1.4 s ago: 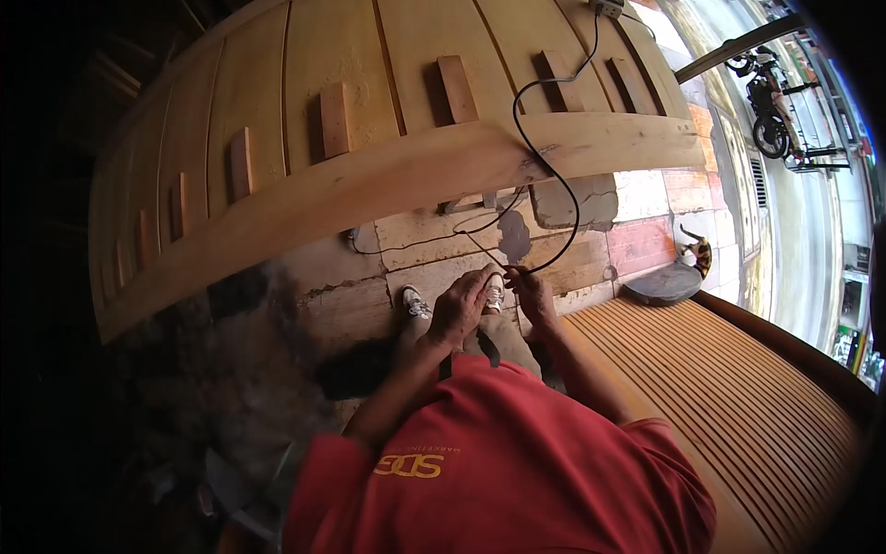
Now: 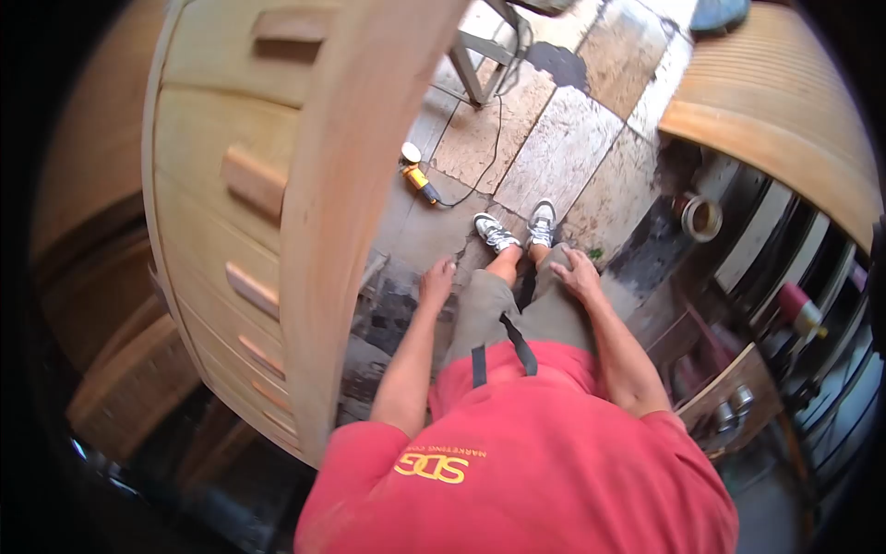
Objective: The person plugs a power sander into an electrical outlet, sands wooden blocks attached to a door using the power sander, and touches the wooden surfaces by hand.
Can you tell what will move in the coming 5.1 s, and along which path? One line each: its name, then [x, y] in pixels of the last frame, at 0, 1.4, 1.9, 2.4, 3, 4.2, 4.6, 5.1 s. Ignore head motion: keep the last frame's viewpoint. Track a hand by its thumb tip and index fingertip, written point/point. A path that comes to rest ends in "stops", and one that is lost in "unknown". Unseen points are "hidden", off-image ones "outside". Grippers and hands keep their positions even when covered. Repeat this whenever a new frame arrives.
yellow and black power sander: [419, 179] [411, 171] [433, 178] [503, 219] [631, 255] hidden hidden hidden
black power cord: [496, 145] [496, 145] [496, 145] [496, 145] [496, 145] outside hidden hidden
left hand: [452, 265]/[448, 258] [419, 170]/[414, 176] [443, 184]/[437, 184] [505, 233]/[500, 229] [602, 273]/[595, 231] unknown
right hand: [552, 266]/[565, 246] [535, 259]/[548, 245] [537, 264]/[551, 250] [540, 271]/[554, 262] [591, 266]/[599, 237] unknown

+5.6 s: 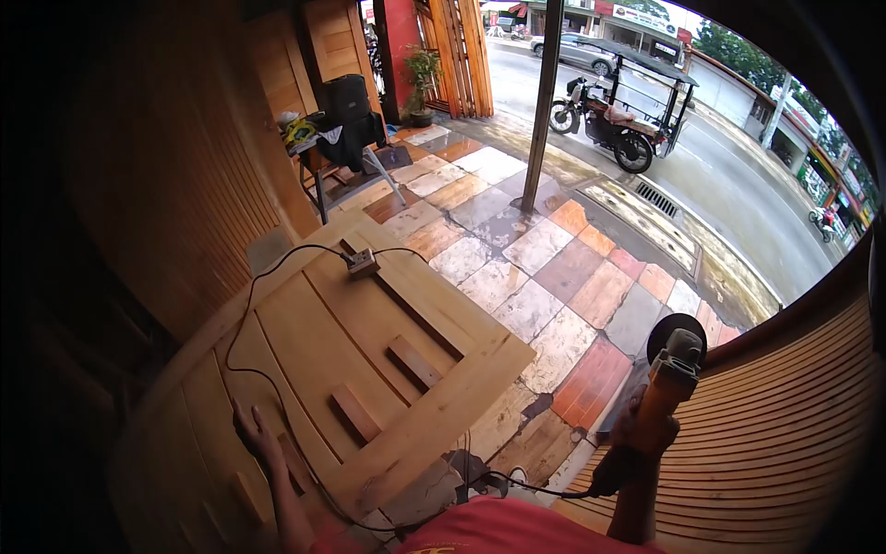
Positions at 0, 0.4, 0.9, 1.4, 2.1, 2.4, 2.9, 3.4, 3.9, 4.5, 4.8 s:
yellow and black power sander: [655, 406] [637, 368] [641, 378] [643, 382] [618, 368] [577, 333] [596, 333] [682, 282] [729, 162] [649, 157] [641, 157]
black power cord: [270, 381] [270, 381] [270, 381] [357, 490] [290, 392] [244, 367] [291, 427] [434, 450] [454, 352] [397, 410] [421, 434]
left hand: [253, 410]/[234, 400] [437, 520]/[430, 517] [456, 490]/[480, 493] [437, 463]/[486, 487] [244, 400]/[262, 408] [184, 371]/[202, 380] [295, 401]/[317, 421] [457, 418]/[478, 395] [409, 394]/[417, 347] [425, 398]/[434, 391] [510, 407]/[500, 409]
right hand: [671, 419]/[637, 400] [654, 375]/[619, 368] [656, 380]/[622, 374] [661, 374]/[630, 372] [645, 350]/[610, 341] [604, 318]/[559, 308] [612, 328]/[579, 309] [680, 280]/[668, 262] [768, 117]/[738, 91] [678, 93]/[646, 79] [658, 121]/[627, 108]

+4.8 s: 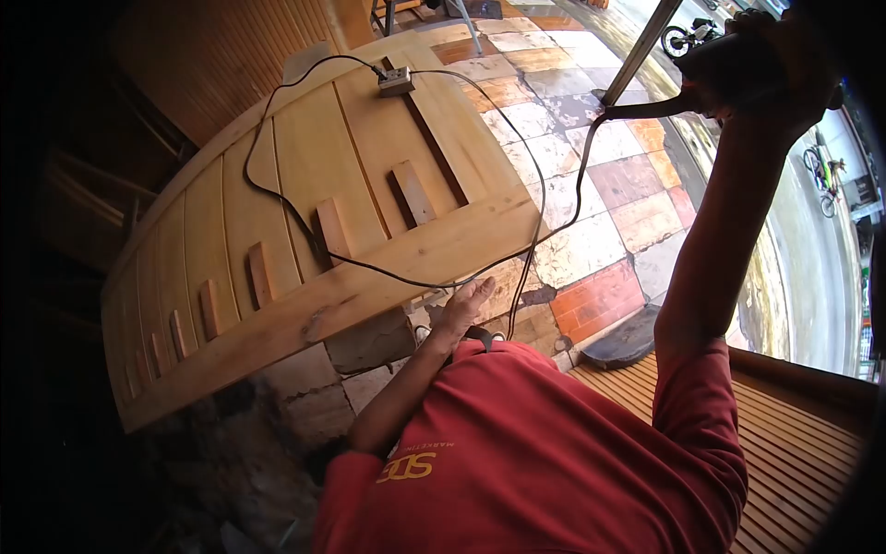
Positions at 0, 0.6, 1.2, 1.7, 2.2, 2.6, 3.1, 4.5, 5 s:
yellow and black power sander: [759, 66] [750, 187] [505, 237] [433, 213] [411, 240] [287, 252] [234, 267] [215, 269] [219, 277]
black power cord: [388, 274] [422, 295] [365, 262] [319, 254] [319, 254] [369, 275] [356, 299] [416, 314] [304, 233]
left hand: [493, 281]/[486, 279] [521, 265]/[523, 277] [585, 255]/[581, 255] [441, 263]/[397, 240] [437, 265]/[419, 250] [308, 258]/[304, 258] [250, 265]/[244, 269] [227, 269]/[223, 272] [234, 276]/[223, 277]
right hand: [792, 39]/[755, 7] [767, 177]/[738, 155] [500, 265]/[495, 260] [425, 226]/[415, 232] [458, 216]/[440, 237] [574, 262]/[570, 284] [663, 136]/[662, 135] [446, 302]/[445, 298] [269, 204]/[273, 178]

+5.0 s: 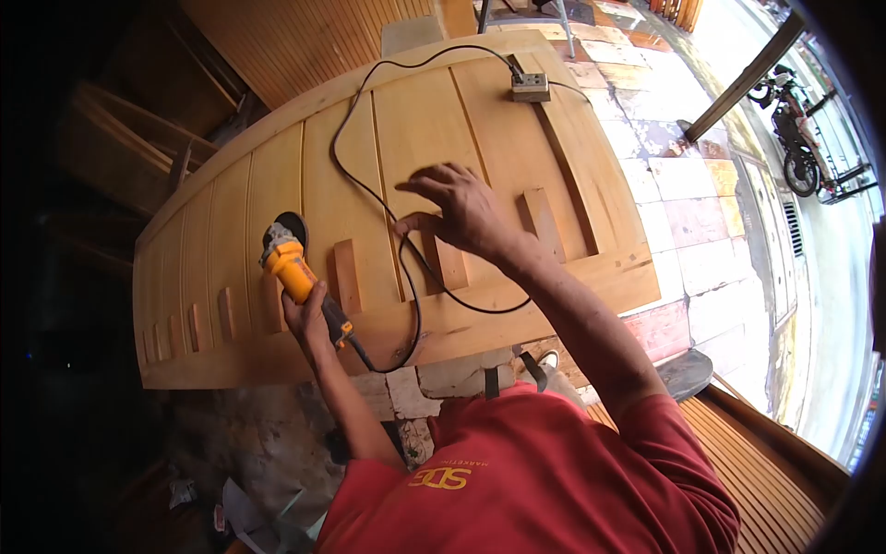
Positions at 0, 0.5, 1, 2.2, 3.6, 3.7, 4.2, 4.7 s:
yellow and black power sander: [296, 277] [301, 277] [298, 279] [299, 277] [663, 325] [673, 334] [724, 342] [741, 319]
black power cord: [404, 238] [415, 264] [415, 264] [415, 264] [415, 264] [431, 281] [412, 265] [339, 142]
beige extension outlet box: [530, 87] [530, 87] [525, 86] [519, 69] stops
left hand: [318, 281]/[301, 277] [322, 283]/[301, 280] [322, 283]/[297, 282] [323, 282]/[303, 281] [495, 308]/[470, 271] [455, 301]/[428, 277] [401, 236]/[396, 229] [330, 87]/[320, 70]
right hand: [401, 222]/[407, 187] [513, 61]/[520, 53] [504, 68]/[512, 62] [519, 71]/[530, 53] [666, 344]/[644, 322] [679, 349]/[658, 327] [723, 362]/[711, 330] [744, 336]/[729, 305]

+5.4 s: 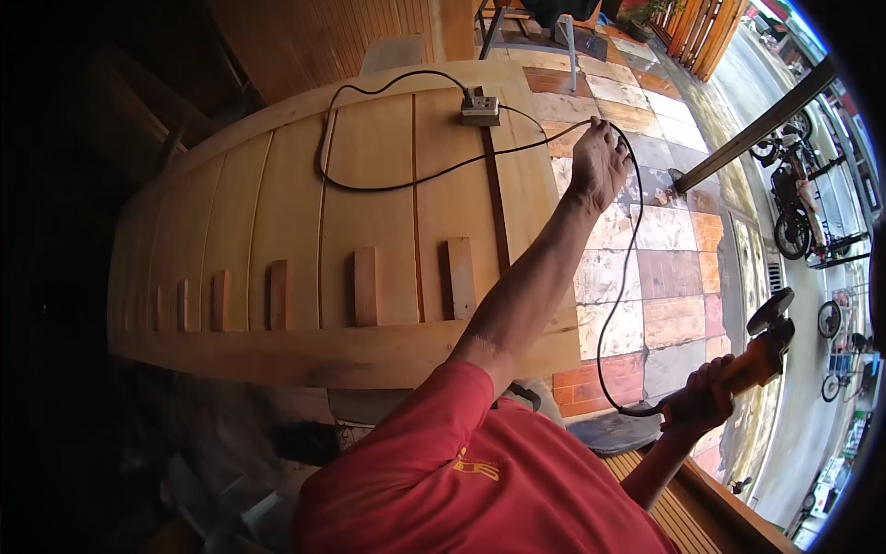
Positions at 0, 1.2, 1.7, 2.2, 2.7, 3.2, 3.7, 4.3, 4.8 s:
yellow and black power sander: [741, 371] [632, 266] [628, 274] [630, 269] [596, 281] [528, 341] [526, 289] [521, 283] [512, 234]
black power cord: [574, 127] [431, 154] stops
left hand: [605, 121]/[604, 133] [636, 327]/[608, 299] [621, 362]/[601, 321] [632, 356]/[612, 338] [603, 338]/[588, 319] [560, 341]/[541, 331] [557, 292]/[536, 283] [565, 293]/[535, 278] [540, 235]/[525, 233]
right hand: [719, 387]/[726, 357] [625, 287]/[597, 280] [628, 287]/[612, 279] [632, 283]/[619, 283] [605, 320]/[591, 294] [559, 360]/[546, 331] [549, 316]/[537, 286] [554, 316]/[539, 283] [534, 265]/[519, 236]

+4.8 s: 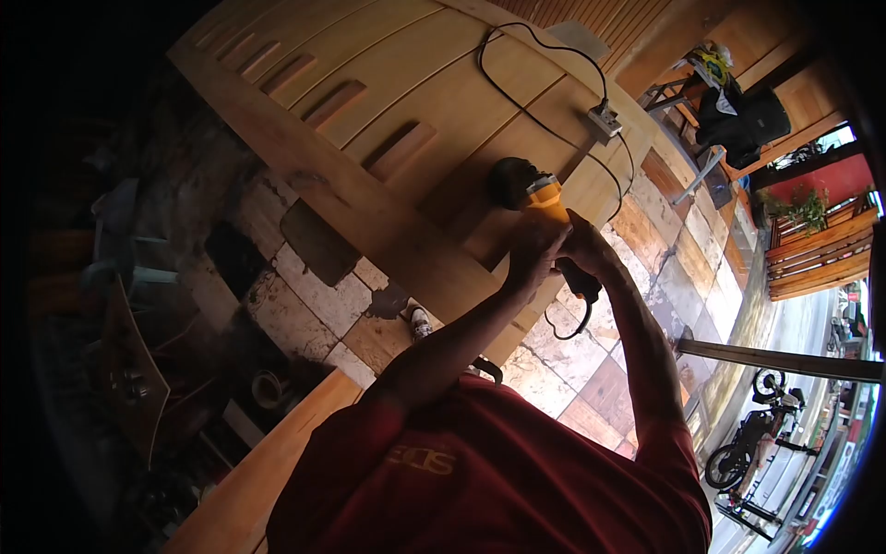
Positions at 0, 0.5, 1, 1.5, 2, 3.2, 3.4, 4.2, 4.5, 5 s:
yellow and black power sander: [548, 212] [550, 200] [549, 198] [517, 241] [536, 203] [515, 244] [510, 253] [537, 195] [547, 203] [529, 217]
left hand: [569, 227]/[557, 222] [572, 221]/[558, 222] [568, 216]/[558, 217] [540, 259]/[528, 254] [555, 213]/[547, 220] [539, 264]/[525, 258] [533, 270]/[520, 261] [557, 204]/[547, 211] [572, 217]/[556, 219] [553, 231]/[536, 233]
right hand: [542, 250]/[550, 221] [546, 244]/[549, 213] [546, 240]/[545, 212] [519, 283]/[525, 248] [535, 242]/[534, 216] [515, 289]/[525, 255] [514, 295]/[523, 260] [542, 234]/[537, 210] [553, 251]/[544, 223] [533, 263]/[526, 235]

